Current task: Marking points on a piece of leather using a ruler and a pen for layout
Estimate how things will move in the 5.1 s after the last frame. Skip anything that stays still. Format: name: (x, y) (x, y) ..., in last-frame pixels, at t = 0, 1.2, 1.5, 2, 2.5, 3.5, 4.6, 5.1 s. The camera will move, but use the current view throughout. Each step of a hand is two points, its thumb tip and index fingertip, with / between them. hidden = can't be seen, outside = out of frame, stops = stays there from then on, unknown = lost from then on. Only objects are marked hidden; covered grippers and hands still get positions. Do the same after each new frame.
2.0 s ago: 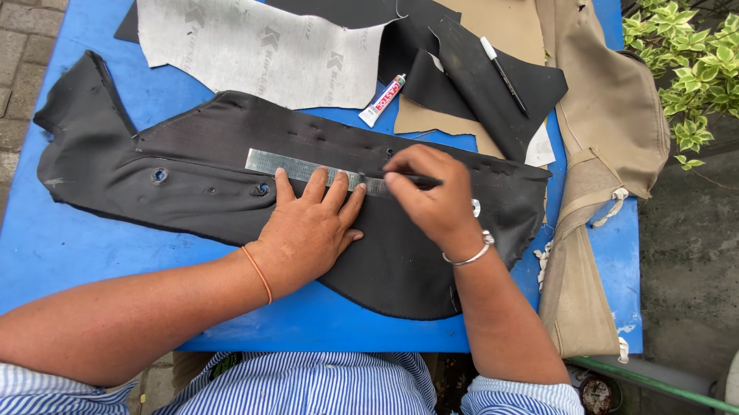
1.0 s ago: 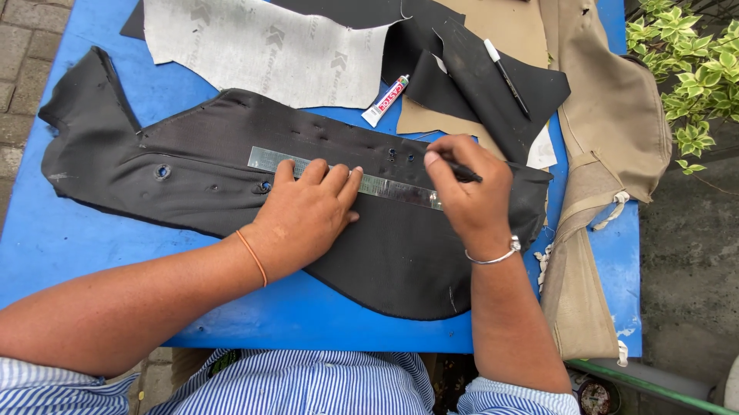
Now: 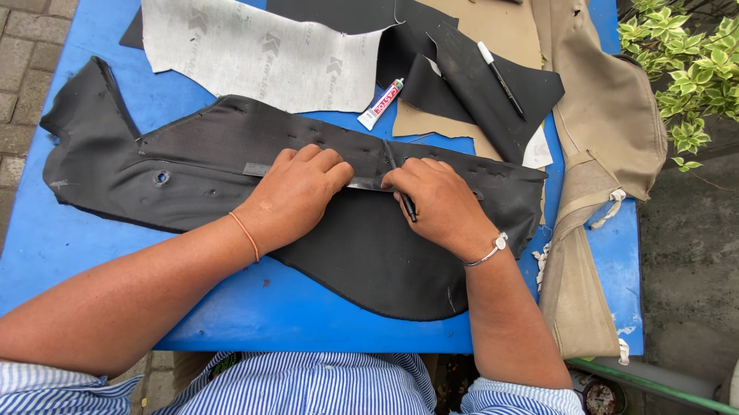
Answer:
black ballpoint pen: (400, 181) (325, 152) (378, 159) (433, 150) (382, 164) (366, 172) (391, 167) (453, 157)
left hand: (337, 183)/(340, 178) (365, 252)/(359, 196) stops
right hand: (393, 192)/(388, 185) (311, 146)/(297, 155) (359, 155)/(351, 163) (410, 145)/(406, 147) (363, 166)/(362, 164) (348, 173)/(345, 169) (373, 171)/(372, 168) (436, 163)/(435, 158)

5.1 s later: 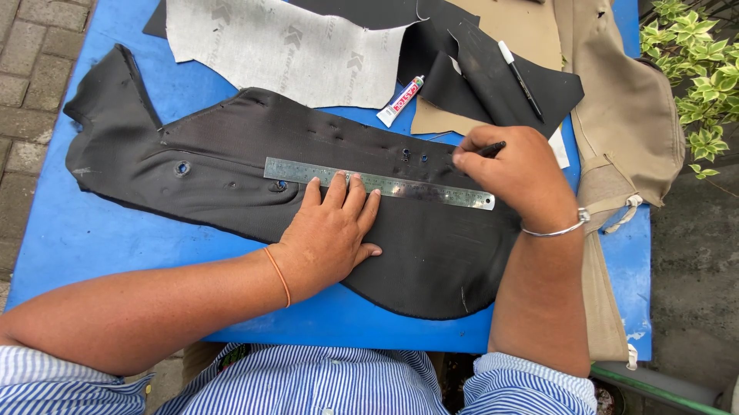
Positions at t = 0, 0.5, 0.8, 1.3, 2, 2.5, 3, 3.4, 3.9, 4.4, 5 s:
black ballpoint pen: (476, 156) (432, 167) (470, 162) (426, 164) (487, 171) (426, 169) (417, 182) (411, 184) (409, 185) (412, 185) (408, 167)
left hand: (379, 249)/(377, 193) (379, 249)/(377, 193) (379, 249)/(377, 192) (374, 248)/(376, 191) (362, 195)/(357, 181) (373, 166)/(360, 165) (373, 174)/(361, 171) (370, 179)/(364, 165) (368, 178)/(368, 166) (374, 183)/(371, 166) (396, 253)/(387, 193)
right hand: (459, 162)/(457, 156) (417, 173)/(413, 166) (455, 166)/(453, 165) (414, 165)/(410, 165) (464, 165)/(462, 162) (413, 178)/(410, 161) (412, 201)/(400, 180) (408, 213)/(396, 183) (428, 208)/(396, 178) (421, 203)/(400, 177) (392, 161)/(376, 165)

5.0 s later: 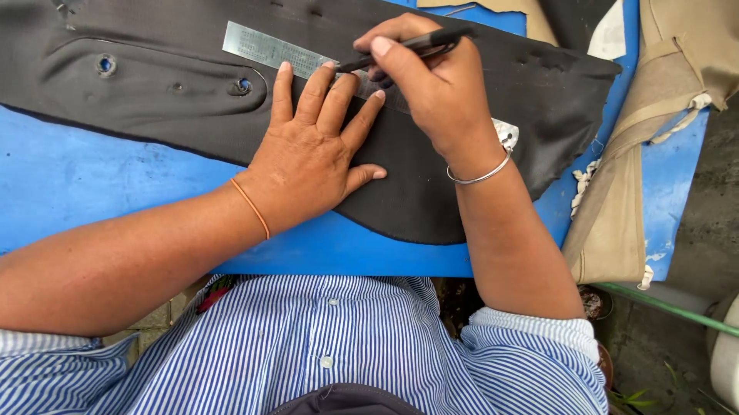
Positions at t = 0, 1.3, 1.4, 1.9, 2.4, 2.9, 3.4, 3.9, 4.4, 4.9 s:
black ballpoint pen: (404, 50) (484, 53) (425, 63) (487, 44) (483, 66) (393, 73) (480, 64) (490, 67) (415, 77) (426, 66)
right hand: (380, 41)/(359, 49) (446, 48)/(434, 48) (396, 56)/(393, 45) (458, 38)/(453, 33) (452, 64)/(446, 67) (365, 66)/(362, 59) (446, 56)/(438, 61) (472, 68)/(462, 77) (388, 67)/(387, 69) (398, 51)/(396, 51)

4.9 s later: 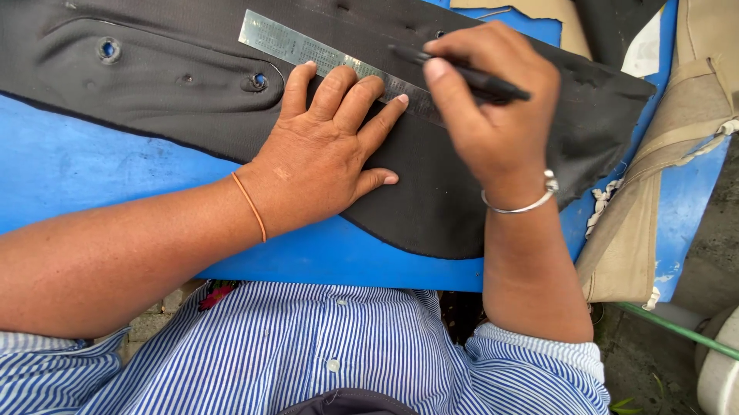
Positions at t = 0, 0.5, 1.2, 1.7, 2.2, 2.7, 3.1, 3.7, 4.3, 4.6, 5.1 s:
black ballpoint pen: (464, 75) (534, 79) (539, 73) (525, 85) (473, 88) (441, 83) (530, 79) (528, 81) (531, 81) (450, 81) (499, 74)
right hand: (435, 57)/(432, 57) (514, 79)/(497, 87) (499, 68)/(487, 72) (506, 84)/(493, 93) (444, 78)/(442, 80) (415, 71)/(411, 67) (506, 78)/(498, 91) (510, 79)/(493, 89) (512, 81)/(495, 91) (423, 69)/(420, 69) (468, 56)/(462, 60)

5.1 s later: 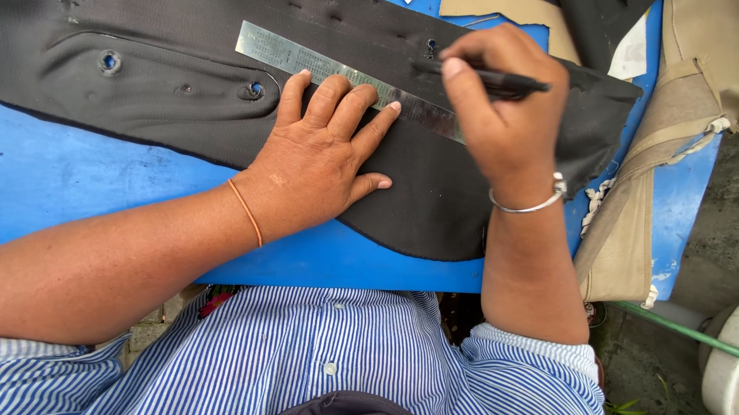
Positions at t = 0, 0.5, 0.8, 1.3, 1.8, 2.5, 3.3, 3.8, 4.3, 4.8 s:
black ballpoint pen: (482, 77) (512, 74) (430, 83) (429, 88) (448, 85) (474, 89) (445, 96) (461, 93) (478, 89) (495, 81)
right hand: (451, 60)/(446, 65) (479, 69)/(476, 81) (404, 70)/(398, 73) (405, 75)/(397, 73) (416, 70)/(409, 72) (441, 85)/(442, 96) (417, 87)/(413, 95) (432, 87)/(427, 93) (449, 85)/(442, 95) (469, 79)/(456, 94)

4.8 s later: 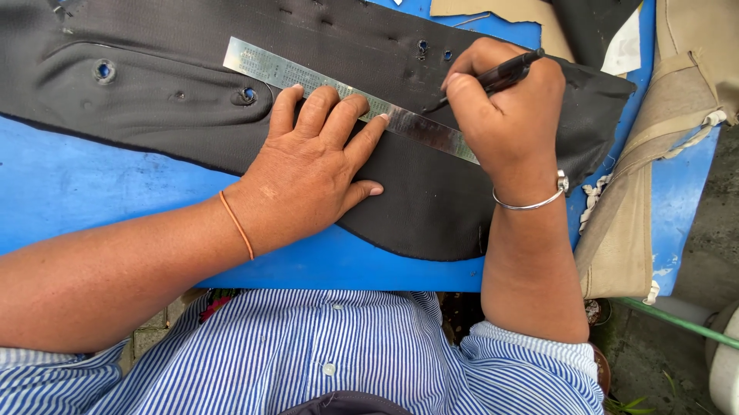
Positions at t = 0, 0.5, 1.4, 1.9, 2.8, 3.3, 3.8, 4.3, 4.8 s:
steel ruler: (379, 111) (379, 109) (380, 109) (377, 108) (375, 116) (376, 120) (384, 92) (379, 89) (378, 77)
black ballpoint pen: (485, 81) (477, 86) (456, 94) (449, 94) (439, 100) (455, 89) (476, 79) (436, 82) (437, 70)
left hand: (380, 192)/(383, 114) (380, 193)/(383, 116) (381, 194)/(384, 116) (380, 193)/(384, 115) (379, 201)/(383, 123) (382, 205)/(384, 126) (386, 174)/(387, 93) (385, 174)/(385, 98) (383, 182)/(383, 85)
right hand: (459, 79)/(447, 95) (445, 78)/(441, 91) (427, 84)/(426, 94) (422, 82)/(422, 95) (406, 90)/(408, 99) (428, 81)/(423, 92) (453, 62)/(453, 54) (412, 73)/(416, 67) (421, 51)/(412, 56)

